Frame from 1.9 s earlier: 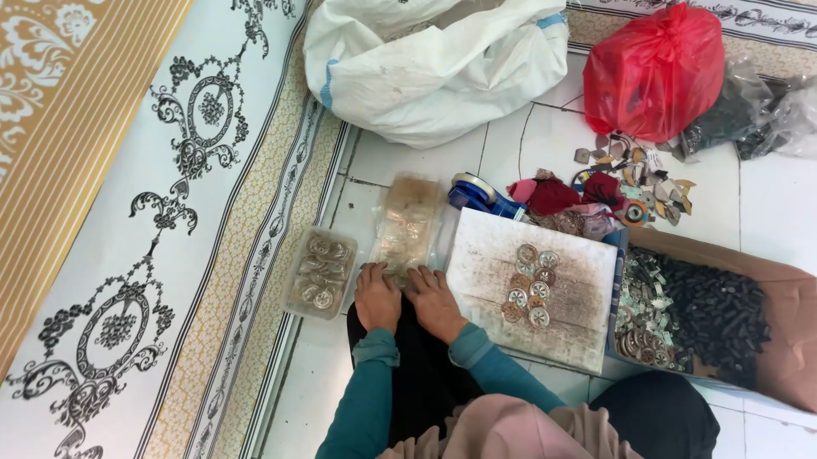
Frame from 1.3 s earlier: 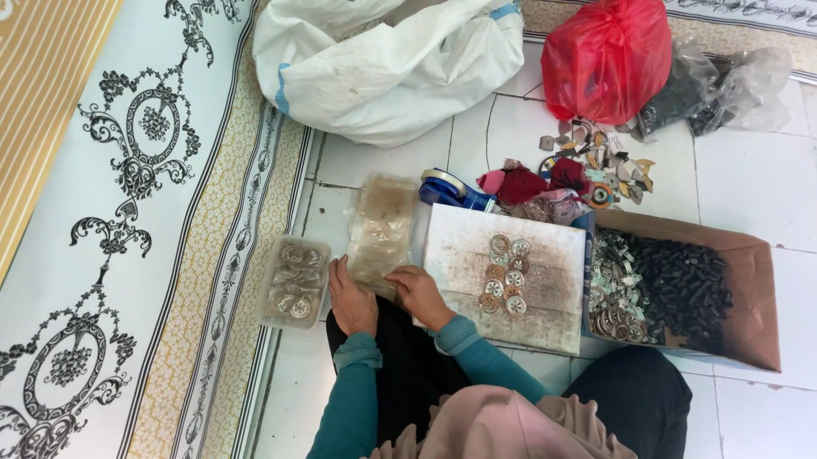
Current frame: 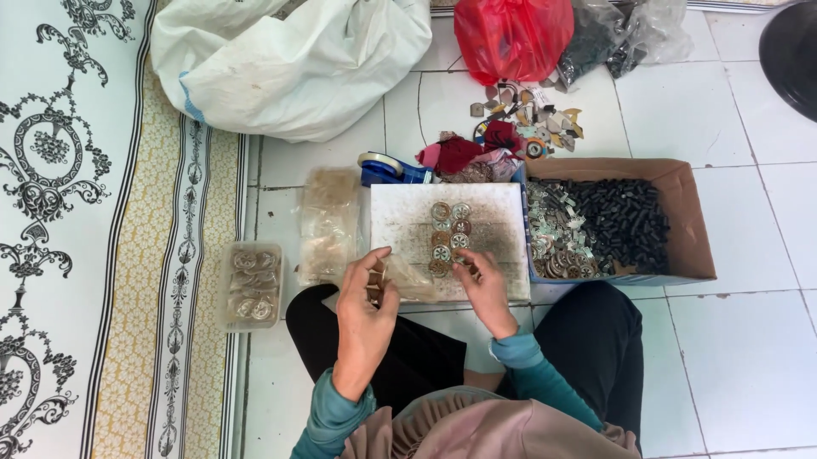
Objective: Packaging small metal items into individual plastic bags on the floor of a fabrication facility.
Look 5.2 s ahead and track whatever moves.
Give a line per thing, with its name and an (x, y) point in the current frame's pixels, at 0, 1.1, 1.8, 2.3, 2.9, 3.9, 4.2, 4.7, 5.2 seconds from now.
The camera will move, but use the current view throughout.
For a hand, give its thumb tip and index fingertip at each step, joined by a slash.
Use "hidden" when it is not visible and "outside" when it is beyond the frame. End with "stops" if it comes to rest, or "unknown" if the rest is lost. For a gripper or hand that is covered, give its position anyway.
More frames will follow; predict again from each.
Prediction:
clear plastic bag: (406, 277) (407, 260) (421, 255) (409, 261) (396, 260) (94, 312) (156, 319) (233, 296) (387, 260)
spare clear plastic bag: (328, 245) (328, 245) (328, 245) (328, 245) (328, 245) (344, 300) (328, 247) (323, 241) (323, 241)
round metal disc: (442, 254) (442, 254) (442, 254) (442, 254) (442, 254) (442, 254) (442, 254) (449, 248) (458, 241)
left hand: (393, 290)/(389, 251) (403, 246)/(419, 226) (393, 281)/(403, 242) (381, 255)/(394, 225) (367, 250)/(375, 217) (60, 344)/(11, 309) (112, 351)/(82, 317) (214, 321)/(194, 281) (355, 280)/(358, 241)
right hand: (455, 269)/(457, 251) (431, 251)/(425, 241) (443, 277)/(446, 253) (450, 262)/(459, 240) (437, 253)/(443, 235) (378, 278)/(374, 276) (357, 230)/(348, 224) (410, 256)/(408, 241) (451, 268)/(442, 248)

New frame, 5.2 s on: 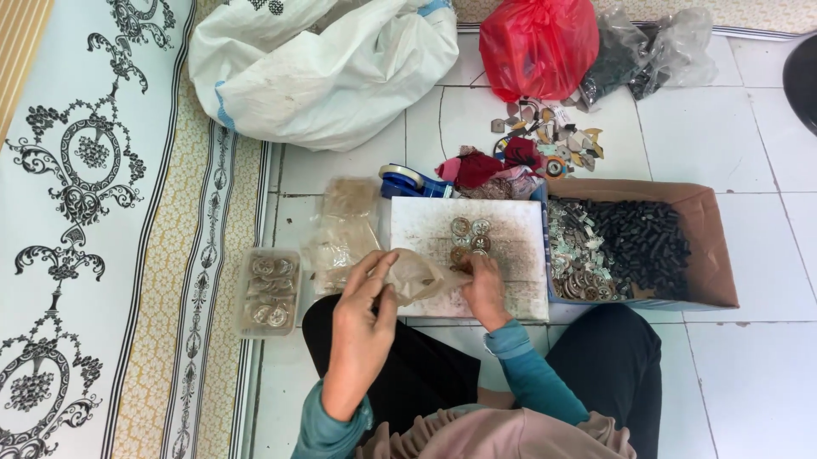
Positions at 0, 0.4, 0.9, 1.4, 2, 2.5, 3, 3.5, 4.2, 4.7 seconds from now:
clear plastic bag: (421, 277) (460, 280) (474, 279) (474, 281) (452, 273) (468, 268) (476, 271) (454, 262) stops
dark round metal disc: (480, 242) (480, 242) (480, 242) (480, 242) (480, 242) (480, 242) (480, 242) (481, 241) (482, 240) (491, 230)
round metal disc: (483, 258) (483, 258) (483, 258) (483, 258) (484, 255) (485, 254) (488, 249) (476, 229) hidden hidden
copper-colored metal disc: (483, 273) (483, 273) (485, 269) (487, 266) (463, 270) hidden hidden hidden hidden hidden
left hand: (391, 297)/(395, 258) (438, 295)/(448, 258) (448, 290)/(461, 252) (447, 291)/(459, 255) (430, 278)/(435, 245) (443, 279)/(456, 246) (451, 284)/(465, 258) (435, 265)/(437, 231) (429, 275)/(436, 245) (431, 272)/(433, 238)
right hand: (471, 282)/(463, 261) (508, 263)/(515, 254) (487, 258)/(492, 252) (479, 266)/(488, 264) (460, 268)/(472, 254) (476, 259)/(491, 247) (485, 248)/(487, 242) (474, 242)/(478, 231) (479, 244)/(489, 236) (498, 233)/(503, 227)

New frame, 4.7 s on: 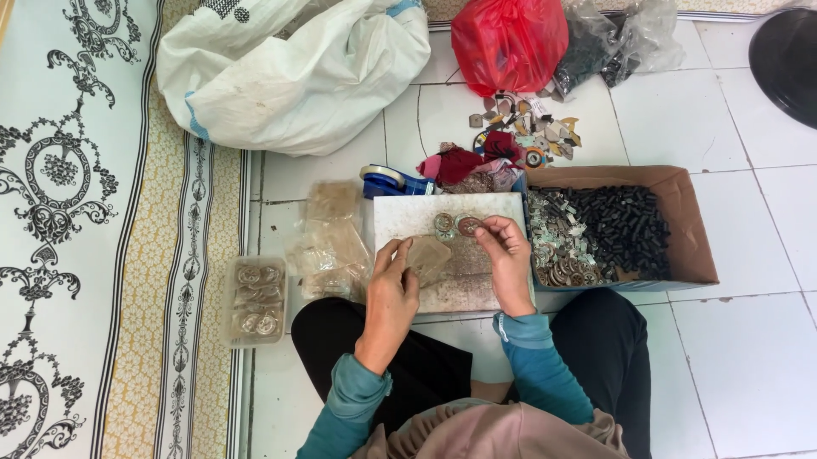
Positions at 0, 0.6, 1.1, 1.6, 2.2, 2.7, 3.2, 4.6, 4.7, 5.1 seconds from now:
clear plastic bag: (428, 259) (441, 257) (439, 257) (421, 259) (442, 265) (445, 269) (431, 263) (441, 266) (435, 266) (430, 266)
round metal disc: (443, 222) (443, 222) (443, 222) (443, 222) (443, 222) (443, 222) (443, 222) (448, 231) (448, 234) (447, 244)
left hand: (409, 271)/(409, 237) (421, 276)/(427, 235) (420, 274)/(428, 242) (401, 269)/(400, 232) (424, 280)/(429, 237) (427, 287)/(432, 249) (412, 277)/(414, 240) (425, 294)/(427, 253) (419, 281)/(425, 251) (413, 276)/(413, 239)
right hand: (476, 229)/(481, 222) (453, 243)/(458, 237) (449, 252)/(457, 248) (444, 242)/(451, 232) (465, 229)/(475, 213) (472, 234)/(474, 225) (477, 239)/(482, 226) (450, 234)/(453, 226) (451, 232)/(453, 227) (455, 242)/(457, 234)

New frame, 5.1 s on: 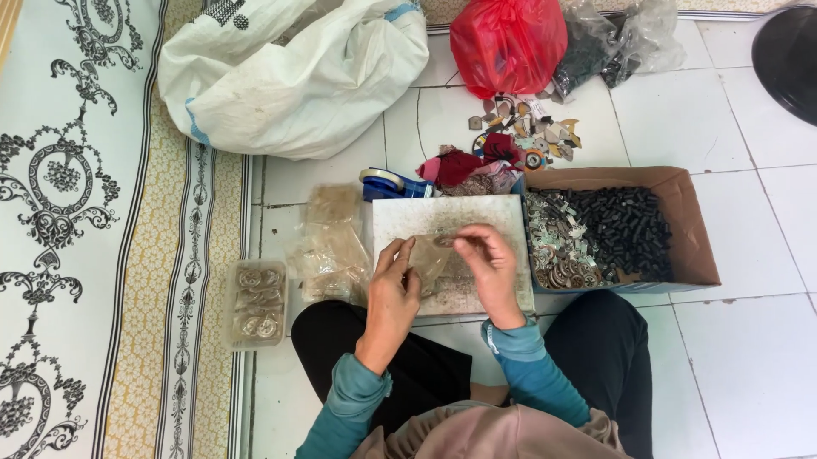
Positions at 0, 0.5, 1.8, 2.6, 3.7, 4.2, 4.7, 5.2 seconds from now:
clear plastic bag: (428, 263) (448, 264) (408, 266) (415, 271) (420, 301) (429, 302) (429, 291) (431, 290)
left hand: (411, 273)/(411, 237) (430, 280)/(439, 247) (398, 269)/(396, 231) (366, 308)/(363, 289) (376, 308)/(377, 291) (363, 309)/(366, 294) (368, 310)/(375, 295) (373, 313)/(382, 299)
right hand: (452, 239)/(455, 232) (447, 241)/(452, 221) (415, 279)/(408, 255) (423, 278)/(427, 269) (441, 327)/(430, 305) (418, 290)/(417, 262) (434, 284)/(434, 265) (433, 283)/(436, 261)

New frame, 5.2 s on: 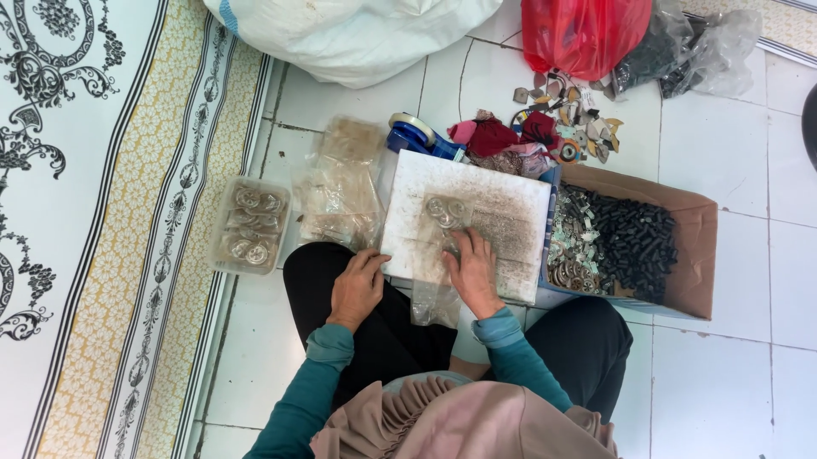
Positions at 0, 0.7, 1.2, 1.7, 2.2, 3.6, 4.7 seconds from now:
clear plastic bag: (438, 260) (434, 249) (442, 236) (455, 235) (442, 260) (441, 247) (434, 242)
left hand: (376, 268)/(389, 257) (393, 272)/(409, 251) (421, 265)/(437, 250) (450, 246)/(463, 234) (425, 282)/(436, 261) (415, 275)/(434, 264) (432, 280)/(443, 266)
right hand: (442, 254)/(452, 232) (438, 253)/(448, 230) (464, 283)/(455, 247) (477, 263)/(461, 244) (461, 249)/(452, 227) (458, 278)/(454, 252) (457, 259)/(457, 251)

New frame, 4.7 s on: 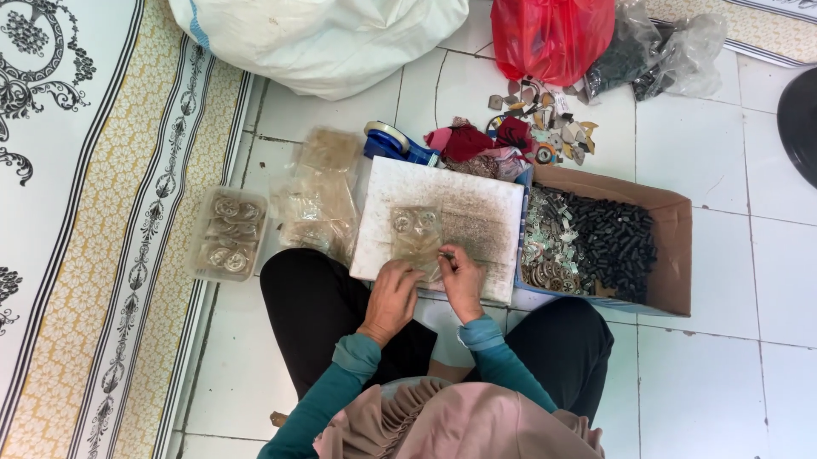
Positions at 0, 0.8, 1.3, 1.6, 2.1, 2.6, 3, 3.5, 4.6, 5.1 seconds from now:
left hand: (415, 283)/(425, 268) (428, 285)/(423, 251) (417, 282)/(418, 254) (418, 287)/(416, 260) (410, 261)/(404, 256) (409, 260)/(414, 236) (410, 260)/(412, 243) (408, 257)/(410, 234) (424, 243)/(422, 219) (433, 259)/(433, 229)
right hand: (441, 260)/(440, 253) (426, 260)/(428, 243) (423, 286)/(425, 250) (428, 283)/(429, 256) (440, 258)/(439, 259) (432, 243)/(439, 245) (432, 242)/(438, 233) (430, 264)/(434, 237) (438, 231)/(442, 235) (438, 225)/(452, 227)

